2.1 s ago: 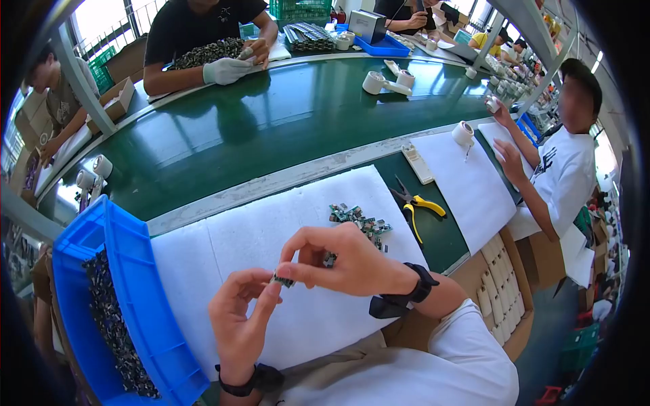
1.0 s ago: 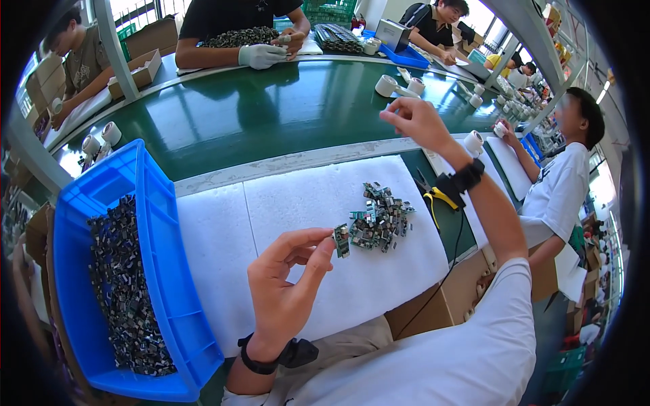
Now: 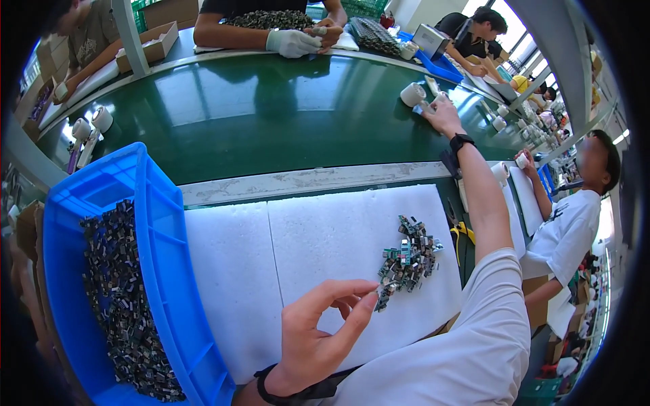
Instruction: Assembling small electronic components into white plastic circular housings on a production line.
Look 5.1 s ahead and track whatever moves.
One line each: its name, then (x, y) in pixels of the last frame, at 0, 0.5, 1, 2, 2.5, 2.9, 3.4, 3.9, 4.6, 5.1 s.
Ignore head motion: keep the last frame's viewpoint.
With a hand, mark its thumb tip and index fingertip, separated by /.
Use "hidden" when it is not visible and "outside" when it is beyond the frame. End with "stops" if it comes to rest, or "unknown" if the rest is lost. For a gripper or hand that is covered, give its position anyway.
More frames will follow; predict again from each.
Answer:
white handheld fan housing: (419, 100) (416, 117) (354, 291) (344, 299) (345, 301) (346, 306) (346, 308) (349, 311) stops
small green circuit board: (383, 297) (395, 304) (381, 353) (354, 369) (307, 338) (311, 327) (315, 330) (323, 337) (331, 345) (328, 343)
left hand: (372, 300)/(371, 284) (384, 306)/(385, 289) (365, 352)/(368, 337) (336, 365)/(344, 362) (294, 340)/(295, 323) (299, 337)/(300, 314) (311, 340)/(305, 317) (314, 342)/(318, 324) (321, 352)/(329, 336) (317, 349)/(328, 332)
right hand: (423, 113)/(433, 101) (425, 114)/(411, 121) (363, 318)/(348, 298) (339, 326)/(330, 316) (340, 320)/(328, 314) (342, 327)/(332, 322) (340, 332)/(333, 329) (340, 333)/(340, 328) (345, 341)/(345, 333) (341, 340)/(343, 329)

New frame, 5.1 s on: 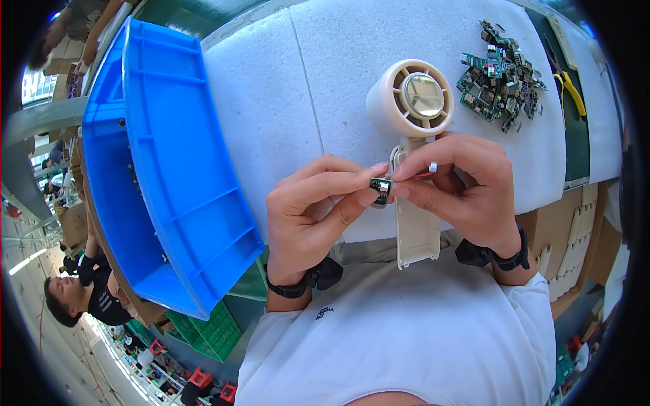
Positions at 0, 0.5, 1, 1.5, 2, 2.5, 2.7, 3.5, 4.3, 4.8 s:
white handheld fan housing: (413, 145) (408, 146) (405, 148) (410, 152) (408, 149) (401, 152) (397, 136) (257, 57) (223, 72) outside
small green circuit board: (380, 190) (378, 182) (379, 177) (388, 179) (392, 182) (387, 179) (384, 170) (344, 63) (339, 55) outside
left hand: (366, 198)/(379, 169) (365, 194)/(372, 166) (365, 188)/(371, 160) (370, 192)/(380, 168) (369, 191)/(378, 175) (369, 194)/(369, 175) (375, 190)/(369, 167) (381, 193)/(380, 179) (389, 198)/(387, 187) (392, 198)/(389, 189)
right hand: (400, 188)/(402, 168) (404, 194)/(407, 174) (409, 180)/(399, 170) (404, 180)/(403, 174) (399, 190)/(397, 178) (398, 251)/(388, 208) (416, 248)/(400, 221) (451, 134)/(438, 121) (466, 115)/(458, 107) outside

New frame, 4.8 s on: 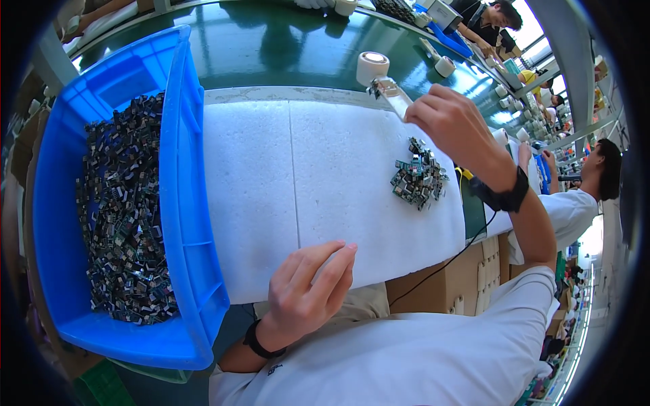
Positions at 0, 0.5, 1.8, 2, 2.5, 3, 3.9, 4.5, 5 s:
white handheld fan housing: (382, 85) (370, 42) (342, 40) stops
white handheld fan housing: (440, 61) (440, 61) (412, 62) (365, 173) (356, 198) (358, 210) (359, 229) (343, 230) (360, 226)
small green circuit board: (373, 88) (357, 45) (336, 42) (336, 42) (336, 42) (336, 42) (336, 42) (336, 42) hidden
small green circuit board: hidden hidden (437, 228) (441, 267) (323, 250) (350, 287) (333, 270) (294, 269) (310, 250)
left hand: (346, 260)/(351, 249) (362, 255)/(366, 240) (425, 243)/(433, 231) (425, 280)/(435, 274) (323, 256)/(321, 242) (341, 286)/(348, 278) (324, 282)/(323, 255) (291, 275)/(282, 266) (308, 262)/(294, 238)
right hand: (415, 121)/(415, 117) (376, 69)/(377, 68) (431, 81)/(433, 54) (403, 160)/(383, 138) (365, 239)/(340, 223) (370, 252)/(340, 238) (358, 268)/(340, 253) (325, 260)/(326, 247) (339, 264)/(336, 251)

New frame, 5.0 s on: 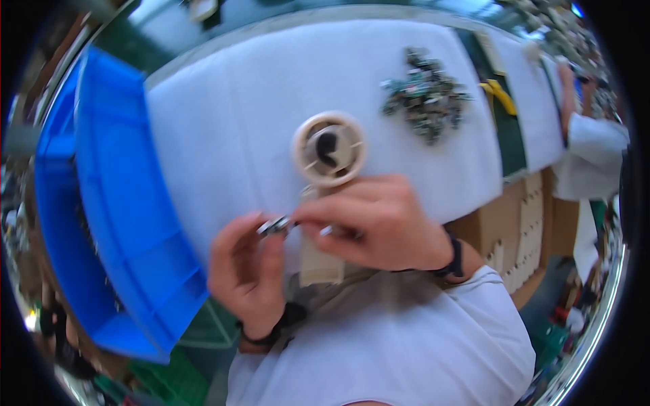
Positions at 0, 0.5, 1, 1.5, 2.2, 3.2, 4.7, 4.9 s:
white handheld fan housing: (327, 188) (326, 190) (324, 194) (324, 194) (331, 193) (331, 205) stops
small green circuit board: (274, 225) (292, 227) (287, 234) (289, 238) (282, 232) (308, 254) (312, 240) (313, 239)
left hand: (274, 239)/(250, 216) (288, 239)/(277, 215) (290, 245)/(272, 227) (290, 240)/(274, 229) (290, 241)/(269, 217) (296, 259)/(298, 239) (303, 251)/(306, 229) (302, 253)/(304, 232)
right hand: (312, 238)/(300, 224) (318, 229)/(309, 218) (318, 235)/(306, 221) (315, 228)/(304, 219) (318, 217)/(312, 215) (330, 244)/(329, 238) (337, 250)/(325, 237) (338, 245)/(333, 231)

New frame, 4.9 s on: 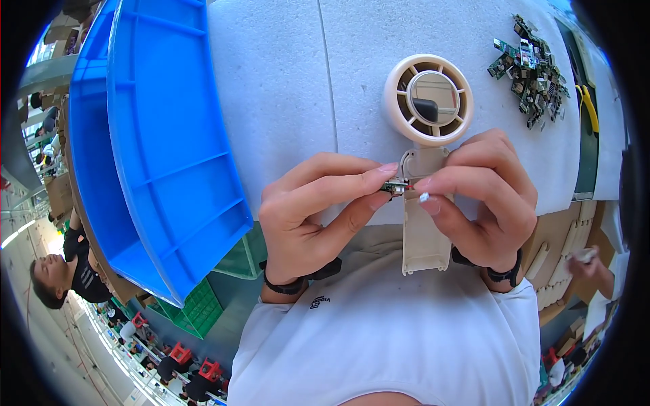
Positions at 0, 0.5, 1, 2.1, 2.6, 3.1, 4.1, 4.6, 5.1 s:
white handheld fan housing: (428, 151) (434, 148) (441, 152) (431, 157) (410, 129) (467, 36) hidden hidden hidden
small green circuit board: (394, 187) (399, 185) (403, 184) (400, 193) (386, 163) (408, 51) hidden hidden hidden
left hand: (374, 199)/(388, 175) (373, 195)/(386, 170) (375, 190)/(381, 164) (371, 187)/(379, 173) (376, 176)/(382, 156) (373, 182)/(368, 166) (459, 162)/(469, 130) (500, 113)/(503, 62) (507, 104)/(519, 63)
right hand: (420, 202)/(425, 184) (421, 170)/(432, 154) (432, 183)/(431, 164) (413, 186)/(404, 176) (428, 180)/(422, 150) (480, 52)/outside (538, 13)/(536, 7) unknown

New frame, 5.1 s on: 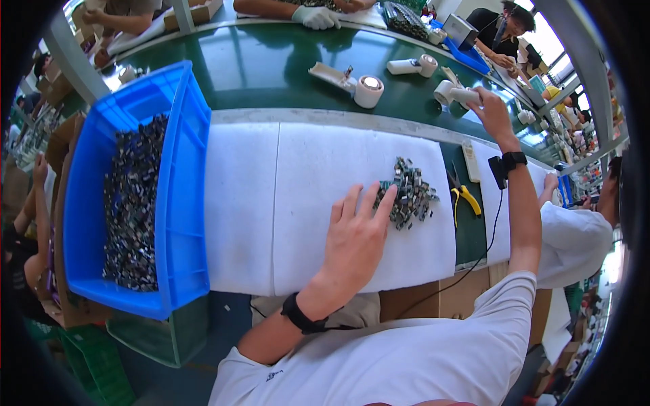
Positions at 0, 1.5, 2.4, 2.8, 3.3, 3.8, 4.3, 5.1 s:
white handheld fan housing: (454, 95) (319, 227) (317, 230) (315, 234) (324, 237) (333, 240) stops
small green circuit board: (386, 189) (295, 249) (322, 306) (292, 271) (291, 247) (297, 254) (301, 252) (309, 263)
left hand: (385, 218)/(391, 191) (283, 263)/(287, 245) (309, 310)/(321, 300) (286, 283)/(294, 270) (283, 261)/(280, 242) (297, 266)/(296, 249) (295, 264)/(290, 245) (295, 273)/(304, 254)
right hand: (470, 102)/(475, 92) (333, 261)/(316, 243) (333, 261)/(317, 248) (315, 256)/(308, 246) (317, 253)/(310, 245) (321, 257)/(320, 251) (322, 256)/(320, 251) (323, 267)/(324, 256)

